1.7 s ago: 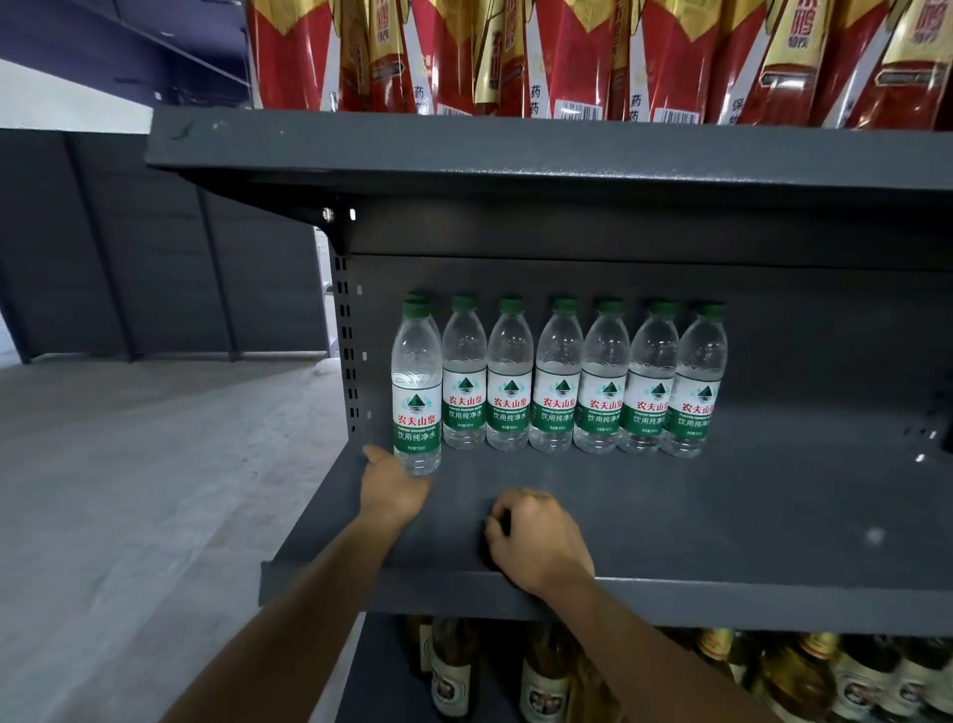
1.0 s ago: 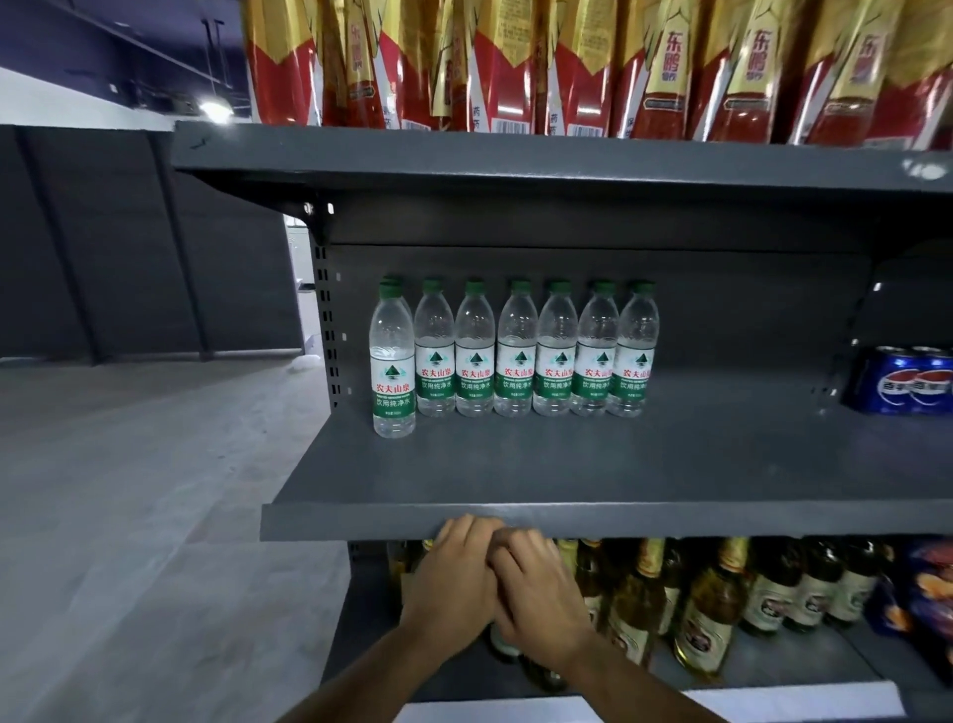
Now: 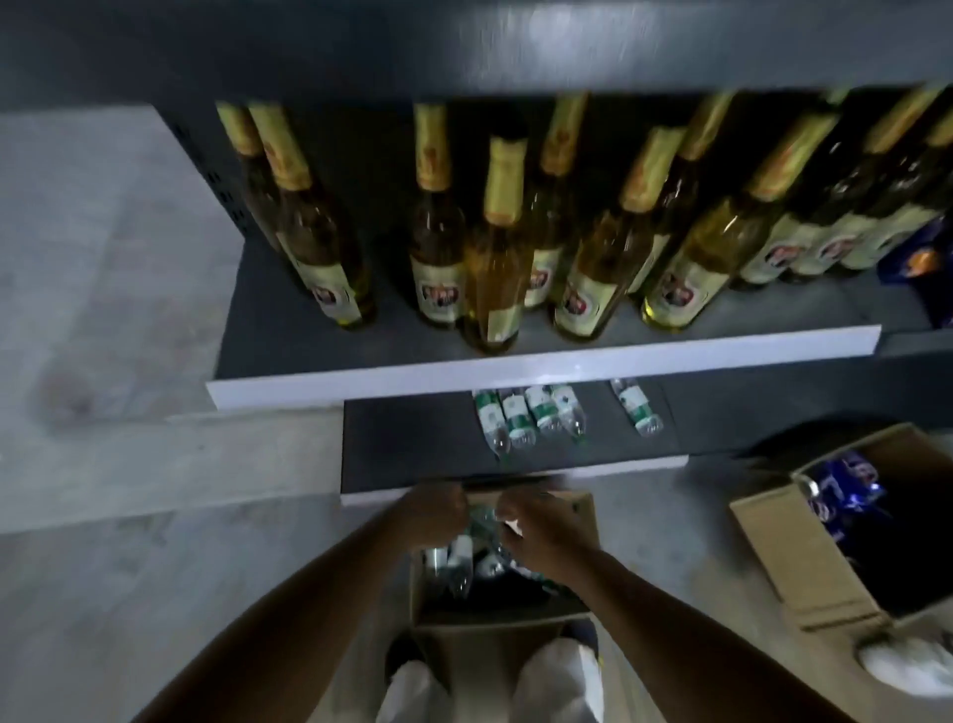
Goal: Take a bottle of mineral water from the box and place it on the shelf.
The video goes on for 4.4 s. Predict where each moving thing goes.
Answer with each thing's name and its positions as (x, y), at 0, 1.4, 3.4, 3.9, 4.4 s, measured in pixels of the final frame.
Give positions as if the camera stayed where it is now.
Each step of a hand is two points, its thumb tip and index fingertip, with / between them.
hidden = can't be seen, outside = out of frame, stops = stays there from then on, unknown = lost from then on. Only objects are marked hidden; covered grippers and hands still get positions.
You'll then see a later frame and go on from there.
green-capped mineral water bottle: hidden (515, 554) (446, 425) (305, 78) outside
left hand: (464, 514)/(468, 522) (484, 558)/(480, 561) unknown
right hand: (503, 517)/(500, 512) (520, 576)/(530, 547) (453, 490)/(420, 407) (329, 234)/(273, 92) outside

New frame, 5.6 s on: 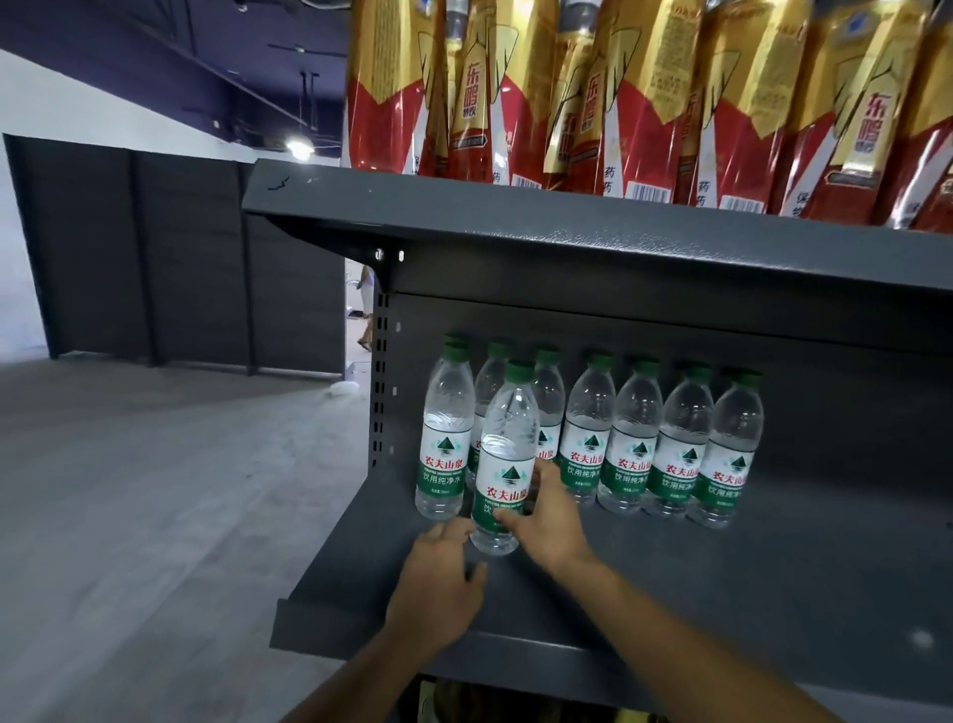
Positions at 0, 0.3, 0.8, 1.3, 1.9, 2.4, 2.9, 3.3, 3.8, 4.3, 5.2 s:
green-capped mineral water bottle: (506, 459) (502, 456) (496, 443) (495, 437) stops
left hand: (483, 556)/(480, 518) (476, 546)/(472, 521) (485, 545)/(472, 530) (482, 550)/(464, 537) (482, 553)/(462, 539) (482, 555)/(462, 546) (483, 554)/(463, 544) (483, 554)/(463, 543) (483, 553)/(461, 546) (484, 554)/(462, 544) (476, 547)/(457, 555)
right hand: (493, 512)/(519, 464) (483, 522)/(507, 473) (483, 502)/(504, 460) (481, 505)/(505, 468) (475, 506)/(508, 476) (476, 507)/(511, 478) (475, 505)/(511, 480) (475, 505)/(510, 481) (473, 505)/(509, 483) (476, 505)/(510, 479) (493, 564)/(535, 525)

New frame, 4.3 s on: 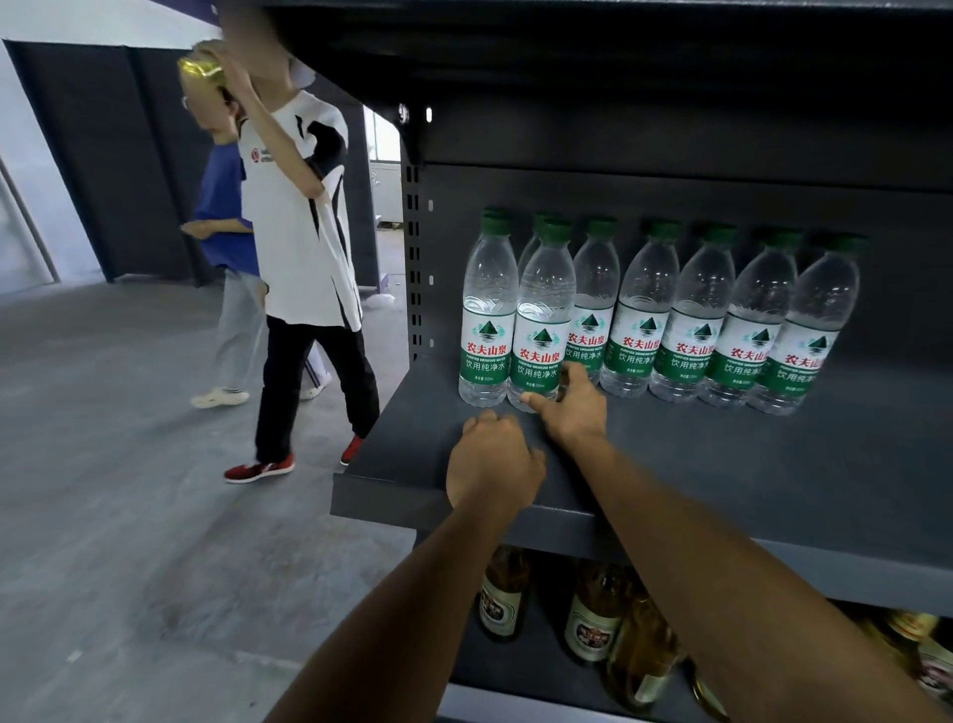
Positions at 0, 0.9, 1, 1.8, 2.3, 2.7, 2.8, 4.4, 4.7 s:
left hand: (533, 435)/(510, 427) (525, 429)/(505, 437) (523, 428)/(505, 432) (781, 649)/(769, 654) outside outside outside outside outside
right hand: (522, 392)/(557, 367) (543, 445)/(584, 411) (565, 456)/(584, 434) outside outside outside outside outside outside

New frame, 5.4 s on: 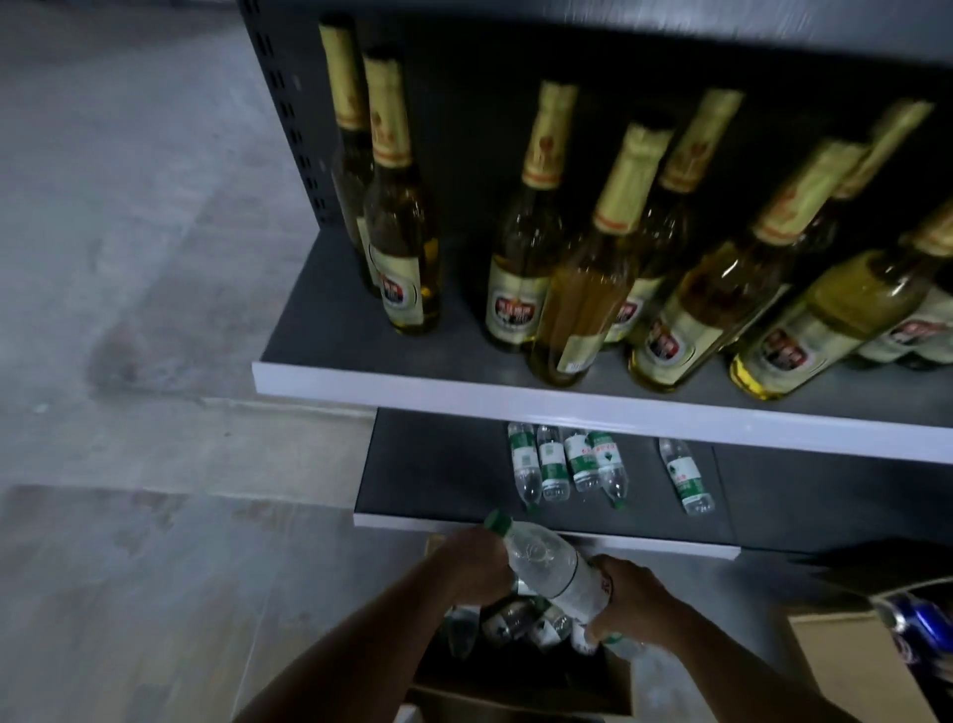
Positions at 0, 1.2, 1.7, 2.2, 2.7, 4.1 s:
green-capped mineral water bottle: (563, 578) outside hidden hidden outside outside
left hand: (501, 565)/(493, 562) (864, 87)/(805, 155) unknown
right hand: (579, 643)/(577, 574) (848, 217)/(718, 12) outside outside outside outside

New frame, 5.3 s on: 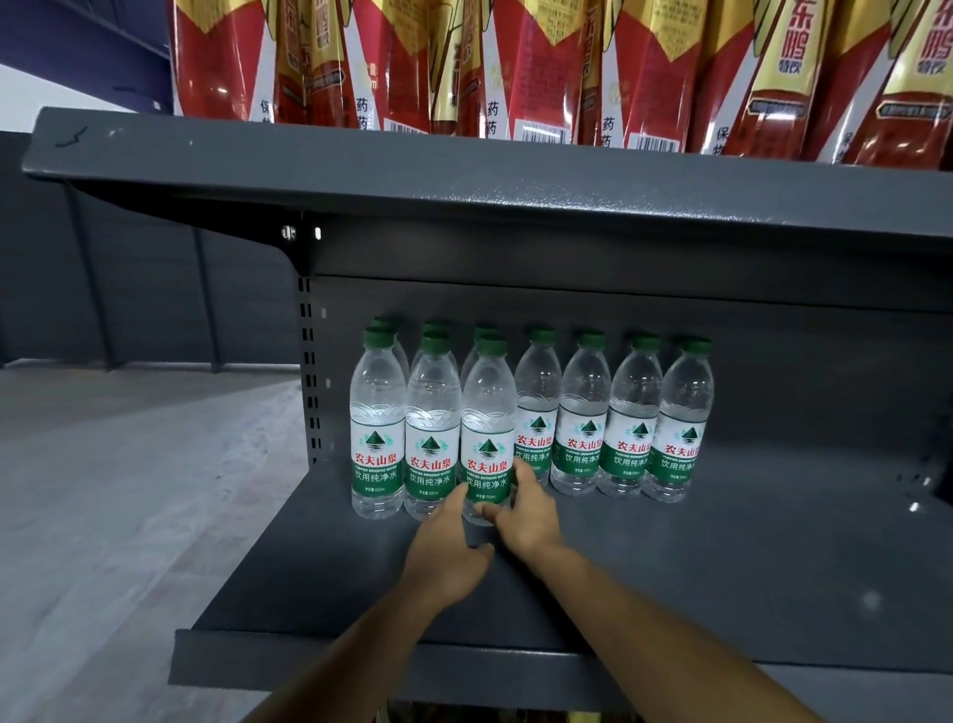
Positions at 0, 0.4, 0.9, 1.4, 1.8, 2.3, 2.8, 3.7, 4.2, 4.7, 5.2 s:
left hand: (485, 541)/(478, 483) (487, 550)/(470, 476) (480, 551)/(461, 478) (478, 554)/(462, 482) (479, 554)/(458, 482) (481, 556)/(459, 485) (473, 547)/(459, 495) (564, 675)/(557, 612) outside outside outside
right hand: (474, 508)/(499, 459) (477, 506)/(495, 455) (471, 506)/(497, 459) (469, 505)/(500, 455) (474, 508)/(498, 464) (471, 505)/(501, 464) (479, 523)/(517, 477) (593, 649)/(595, 625) outside outside outside

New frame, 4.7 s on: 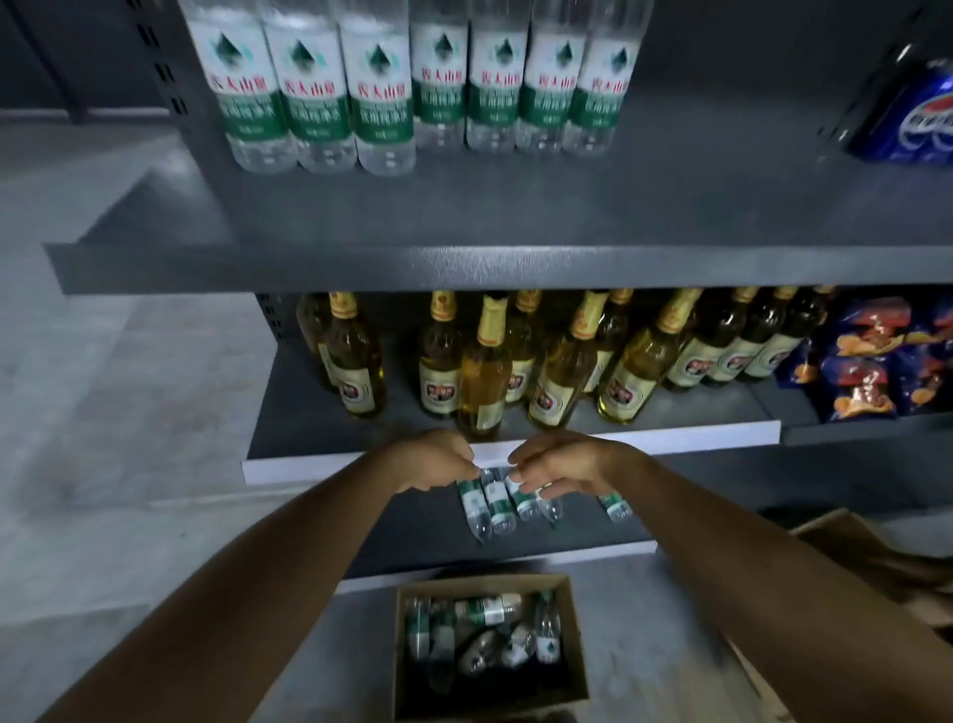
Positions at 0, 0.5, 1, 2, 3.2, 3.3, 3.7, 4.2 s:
green-capped mineral water bottle: (442, 644) (442, 644) (442, 644) (433, 642) (422, 645) (425, 653) (434, 640) (458, 578)
left hand: (480, 469)/(470, 471) (453, 533)/(448, 543) (408, 602)/(408, 608) (392, 666)/(388, 658) (395, 676)/(388, 666) (396, 678)/(390, 668) (394, 651)/(390, 646) (428, 596)/(417, 606)
right hand: (513, 479)/(507, 465) (508, 571)/(515, 562) (462, 644)/(477, 635) (414, 626)/(418, 620) (419, 646)/(430, 613) (422, 658)/(439, 619) (444, 640)/(456, 601) (481, 577)/(479, 538)

